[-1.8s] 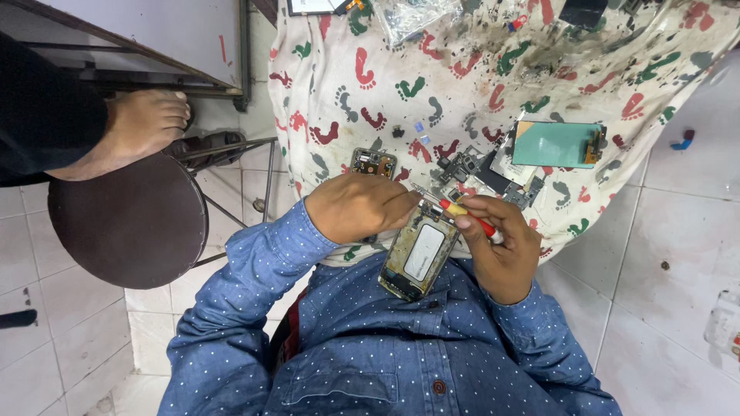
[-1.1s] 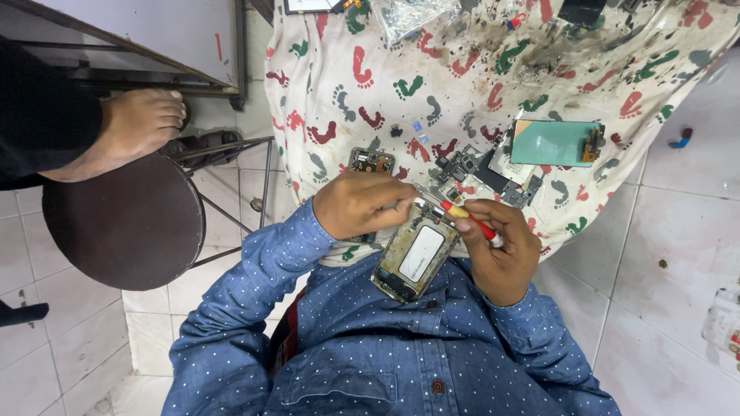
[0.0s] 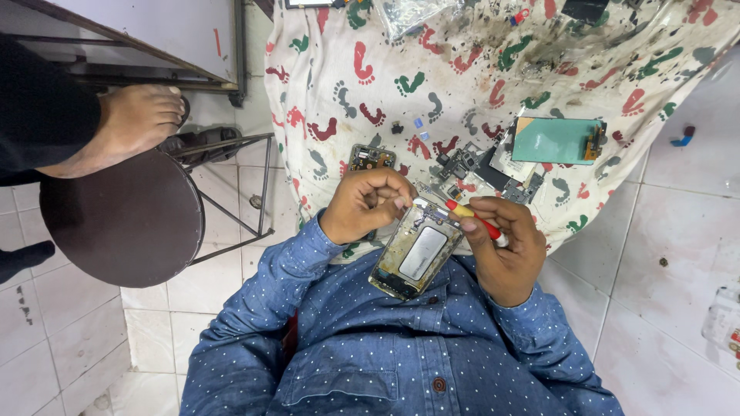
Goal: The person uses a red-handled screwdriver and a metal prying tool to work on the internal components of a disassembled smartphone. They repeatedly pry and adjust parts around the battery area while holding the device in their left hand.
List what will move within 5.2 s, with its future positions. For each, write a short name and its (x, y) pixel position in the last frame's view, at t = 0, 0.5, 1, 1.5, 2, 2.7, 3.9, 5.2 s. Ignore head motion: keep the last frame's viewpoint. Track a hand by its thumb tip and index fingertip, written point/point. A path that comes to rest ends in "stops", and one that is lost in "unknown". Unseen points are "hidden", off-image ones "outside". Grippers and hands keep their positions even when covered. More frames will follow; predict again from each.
red and yellow screwdriver: (468, 215) (455, 210) (456, 216) (457, 222) (458, 220) (462, 222) (446, 227) (452, 232)
left hand: (398, 206)/(405, 201) (423, 223)/(425, 205) (422, 229)/(430, 224) (424, 236)/(426, 233) (432, 242)/(435, 238) (433, 247)/(433, 242) (434, 252)/(437, 238) (429, 247)/(433, 237)
right hand: (470, 220)/(483, 204) (441, 226)/(435, 211) (438, 231)/(437, 216) (442, 232)/(440, 223) (443, 232)/(448, 227) (454, 237)/(463, 230) (448, 241)/(453, 231) (444, 249)/(449, 242)

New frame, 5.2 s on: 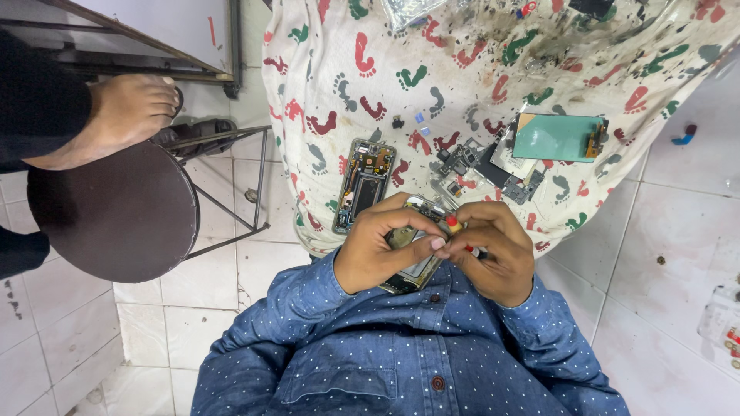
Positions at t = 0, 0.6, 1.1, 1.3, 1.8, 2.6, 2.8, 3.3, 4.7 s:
red and yellow screwdriver: (456, 229) (461, 234) (461, 234) (463, 232) (463, 225) (459, 240) (458, 240) (434, 234) hidden
left hand: (433, 245)/(437, 234) (437, 251)/(438, 241) (437, 249)/(439, 240) (436, 244)/(439, 230) (405, 207)/(414, 187) (412, 212)/(426, 187) (411, 214)/(424, 185) (406, 204)/(415, 182) (405, 208)/(413, 182)
right hand: (447, 246)/(452, 239) (442, 253)/(458, 241) (445, 251)/(455, 243) (445, 246)/(459, 239) (447, 235)/(456, 230) (451, 237)/(451, 225) (451, 241)/(451, 225) (437, 245)/(437, 230) (435, 246)/(419, 211)

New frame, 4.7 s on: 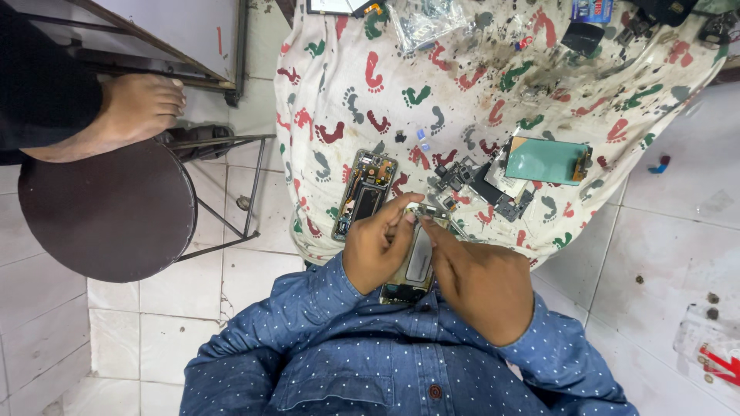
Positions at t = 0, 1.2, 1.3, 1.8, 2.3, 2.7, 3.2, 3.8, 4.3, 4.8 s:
gold phone frame with white label: (414, 254) (412, 252) (409, 247) (413, 250) (434, 256) (435, 262) stops
red and yellow screwdriver: hidden (468, 234) (492, 216) (493, 208) stops
long thin metal prying tool: (458, 226) (458, 226) (458, 226) (460, 228) (583, 246) (538, 288) (534, 283) (532, 282) (530, 285) (532, 245)
left hand: (411, 217)/(420, 192) (399, 219)/(409, 196) (396, 212)/(405, 191) (404, 219)/(411, 195) (435, 243)/(452, 218) (438, 251)/(455, 229) (436, 249)/(452, 230) stops
right hand: (439, 253)/(427, 219) (468, 244)/(463, 217) (488, 224)/(494, 204) (459, 237)/(468, 229) (545, 257)/(557, 251) (490, 268)/(528, 265) (491, 266)/(527, 265) (491, 266)/(526, 263) (488, 264)/(524, 263) (488, 237)/(518, 237)

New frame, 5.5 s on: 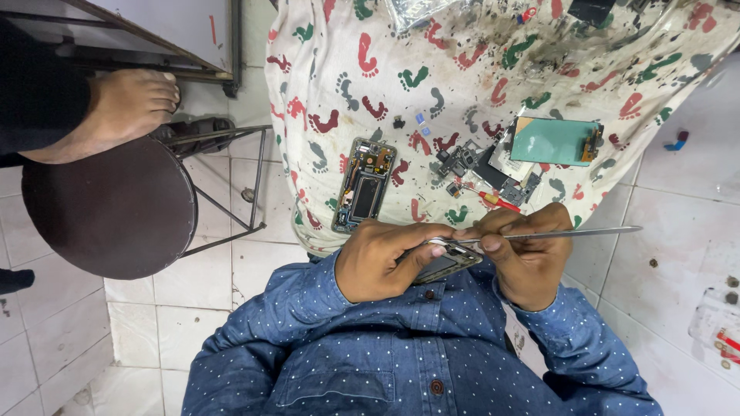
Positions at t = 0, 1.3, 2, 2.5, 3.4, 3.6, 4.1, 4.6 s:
gold phone frame with white label: (437, 259) (431, 248) (424, 244) stops
long thin metal prying tool: (546, 235) (530, 264) (531, 260) (519, 232) (519, 233) (519, 233) (524, 233) (527, 236)
left hand: (435, 252)/(451, 231) (431, 225)/(428, 217) (390, 197)/(396, 197) (406, 183)/(443, 180) (417, 197)/(417, 191) (414, 198)/(412, 197) (400, 218)/(399, 223) (306, 234)/(312, 228)
right hand: (491, 237)/(525, 224) (468, 252)/(488, 235) (467, 228)/(480, 235) (476, 218)/(499, 217) (473, 221)/(495, 218) (473, 223)/(494, 218) (481, 221)/(500, 219) (485, 224)/(506, 222)

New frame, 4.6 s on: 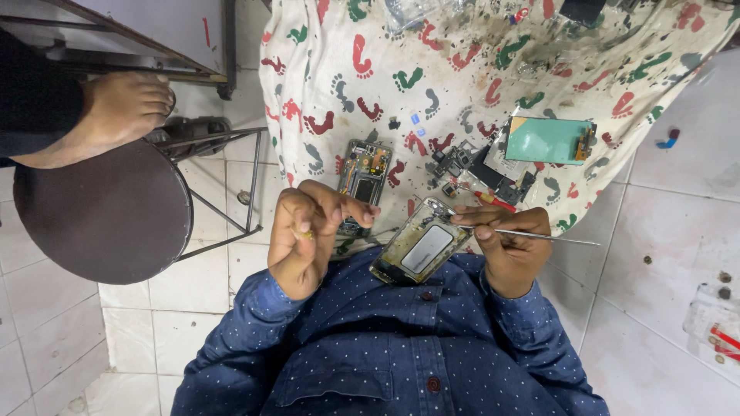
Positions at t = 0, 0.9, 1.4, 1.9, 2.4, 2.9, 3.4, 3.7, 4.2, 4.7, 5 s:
gold phone frame with white label: (421, 243) (420, 245) (419, 241) (418, 241) (419, 242) (405, 235) (410, 236) (411, 242) (414, 246) stops
red and yellow screwdriver: (487, 199) (487, 199) (487, 199) (487, 199) (487, 199) (487, 199) (493, 200) (527, 238) (479, 232) stops
long thin metal prying tool: (525, 235) (530, 240) (528, 233) (520, 224) (522, 231) (470, 233) (472, 214) stops
left hand: (305, 235)/(311, 229) (425, 196)/(422, 193) (338, 173)/(351, 185) (412, 200)/(450, 193) (411, 206)/(434, 187) (381, 203)/(408, 175) (392, 198)/(426, 190) (393, 194)/(439, 189) (403, 204)/(445, 195) (406, 209)/(445, 202) (410, 211)/(449, 204)
right hand: (482, 224)/(504, 222) (482, 231)/(502, 226) (477, 224)/(496, 221) (478, 221)/(498, 215) (477, 224)/(498, 221) (464, 239)/(464, 224) (494, 207)/(498, 193) (522, 238)/(535, 230) (476, 240)/(489, 225) (479, 260)/(470, 245) (478, 254)/(480, 236)

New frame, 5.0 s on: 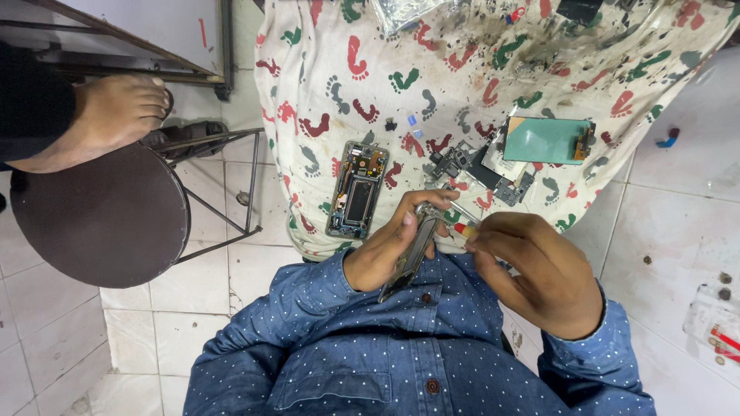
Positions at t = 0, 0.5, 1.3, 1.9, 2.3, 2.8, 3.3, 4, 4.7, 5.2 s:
gold phone frame with white label: (410, 252) (413, 253) (414, 253) (414, 253) (414, 253) (414, 253) (412, 245) (406, 238) stops
red and yellow screwdriver: (469, 232) (469, 240) (484, 242) (483, 243) (481, 243) (482, 242) (508, 246) (485, 229) (476, 234) (481, 238)
left hand: (406, 213)/(446, 205) (412, 215)/(449, 212) (411, 216)/(449, 211) (412, 216)/(448, 209) (414, 216)/(450, 210) (413, 215)/(449, 210) (406, 198)/(450, 200) (380, 182)/(447, 184) (388, 204)/(437, 188) (394, 207)/(437, 192)
right hand: (474, 254)/(476, 236) (470, 265)/(490, 272) (482, 252)/(507, 236) (474, 256)/(512, 236) (473, 255)/(501, 247) (479, 253)/(499, 238) (503, 249)/(521, 244) (484, 237)/(486, 220) (478, 250)/(480, 231) (466, 261)/(479, 221)

